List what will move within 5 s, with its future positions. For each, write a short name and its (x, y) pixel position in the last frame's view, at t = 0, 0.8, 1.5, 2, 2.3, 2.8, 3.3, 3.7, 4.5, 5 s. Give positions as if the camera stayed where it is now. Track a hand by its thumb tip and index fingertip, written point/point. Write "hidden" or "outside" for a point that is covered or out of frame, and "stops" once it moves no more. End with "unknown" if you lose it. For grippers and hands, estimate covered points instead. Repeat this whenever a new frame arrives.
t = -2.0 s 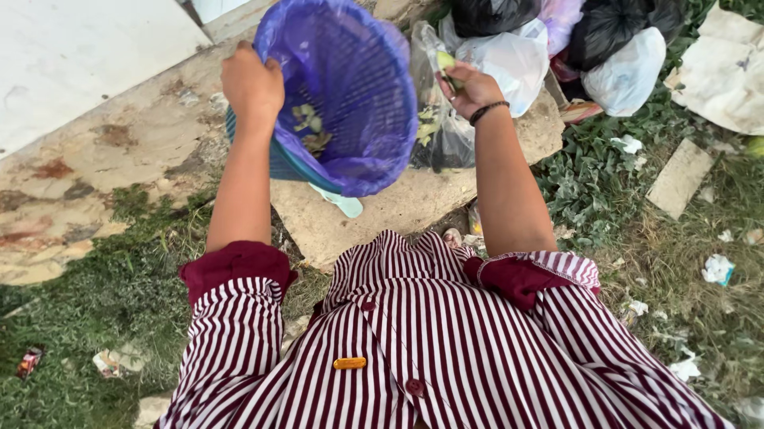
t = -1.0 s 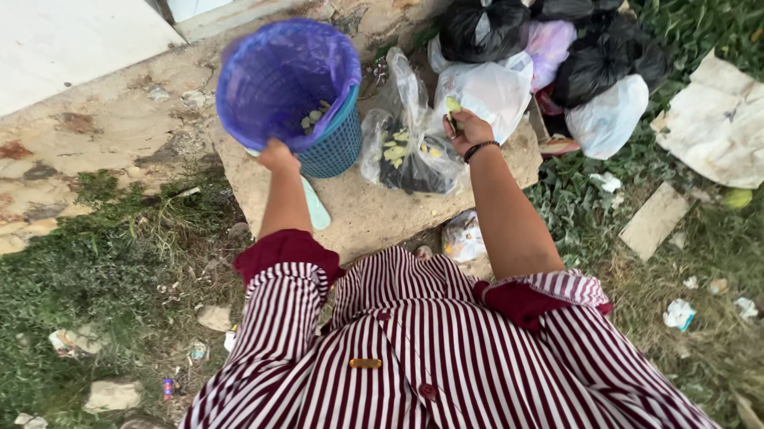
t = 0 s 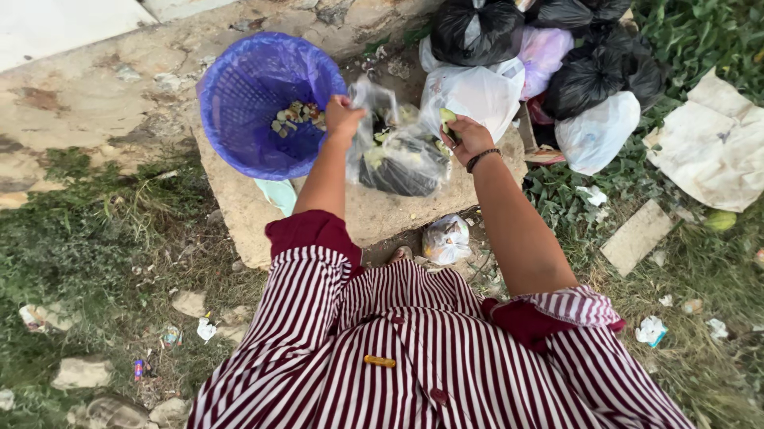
teal basket with purple liner: (272, 106) (272, 106) (272, 106) (272, 106) (272, 106) (272, 106) (272, 106) (272, 106) (286, 103) (301, 99)
clear plastic bag of scraps: (400, 149) (384, 158) (393, 147) (404, 152) (404, 149) (406, 146) (402, 150) (396, 154) (405, 140) (406, 141)
green vegetable peel pieces: (448, 123) (376, 131) hidden hidden hidden hidden hidden hidden hidden hidden
left hand: (369, 106)/(352, 100) (368, 126)/(368, 119) (365, 131)/(368, 128) (384, 90)/(388, 82) (388, 66)/(394, 54) (388, 63)/(390, 55) (366, 97)/(365, 97) (371, 105)/(354, 90) (314, 123)/(292, 116) (293, 146)/(286, 157)
right hand: (453, 123)/(452, 117) (382, 128)/(374, 115) (410, 147)/(419, 143) (458, 121)/(454, 119) (469, 112)/(468, 106) (478, 107)/(477, 100) (484, 138)/(484, 132) (463, 123)/(466, 110) (437, 108)/(436, 94) (418, 109)/(416, 97)

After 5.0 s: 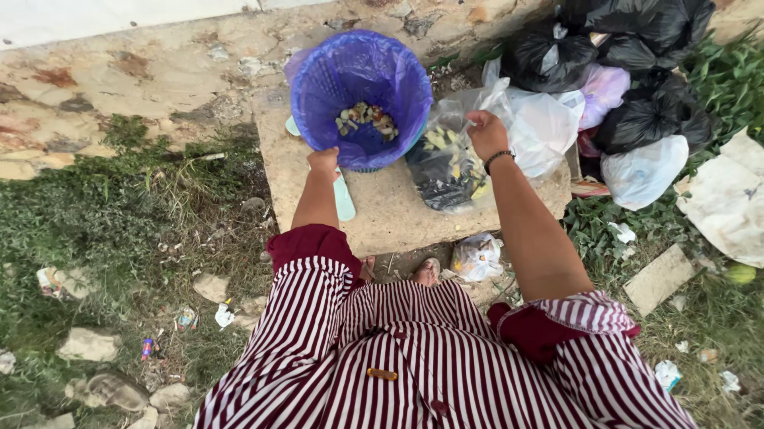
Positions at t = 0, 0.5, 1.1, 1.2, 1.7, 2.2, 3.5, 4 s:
teal basket with purple liner: (361, 101) (387, 119) (435, 135) (430, 149) (423, 119) (489, 127) (514, 161) (488, 157)
clear plastic bag of scraps: (451, 157) (471, 140) stops
handful of mixed food scraps: hidden hidden hidden hidden hidden (415, 86) (455, 115) (418, 122)
left hand: (336, 145)/(327, 154) (344, 102)/(333, 95) (355, 92)/(351, 63) (353, 97)/(348, 72) (343, 72)/(343, 44) (371, 92)/(381, 61) (402, 112)/(415, 81) (393, 103)/(398, 72)
right hand: (468, 128)/(469, 116) (459, 138)/(460, 125) (392, 129)/(402, 112) (397, 113)/(404, 105) (425, 107)/(432, 88) (406, 101)/(434, 78) (410, 114)/(423, 114) (428, 123)/(436, 116)

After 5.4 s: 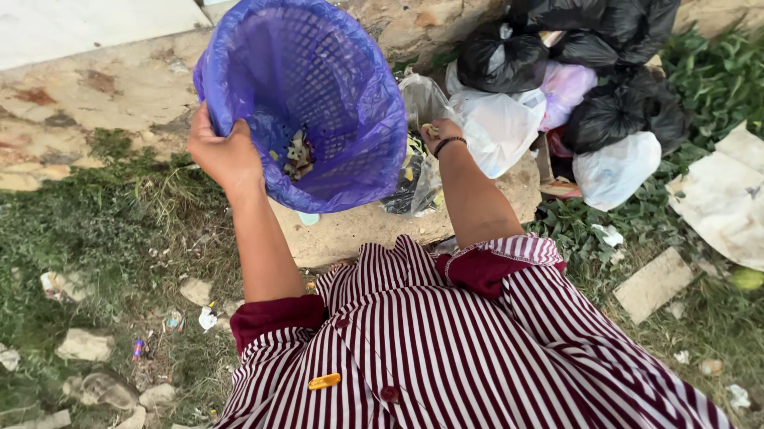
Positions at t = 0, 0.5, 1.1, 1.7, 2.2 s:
teal basket with purple liner: (303, 105) (283, 102) (291, 109) (330, 123) (359, 153)
clear plastic bag of scraps: (415, 155) (415, 155) (416, 165) (445, 190) (451, 207)
handful of mixed food scraps: (429, 130) (405, 136) hidden hidden hidden
left hand: (241, 121)/(224, 94) (224, 122)/(208, 93) (229, 119)/(210, 91) (267, 117)/(251, 83) (305, 133)/(302, 94)
right hand: (435, 117)/(434, 116) (429, 114)/(427, 111) (437, 147)/(445, 146) (493, 206)/(502, 202) (485, 181)/(488, 168)

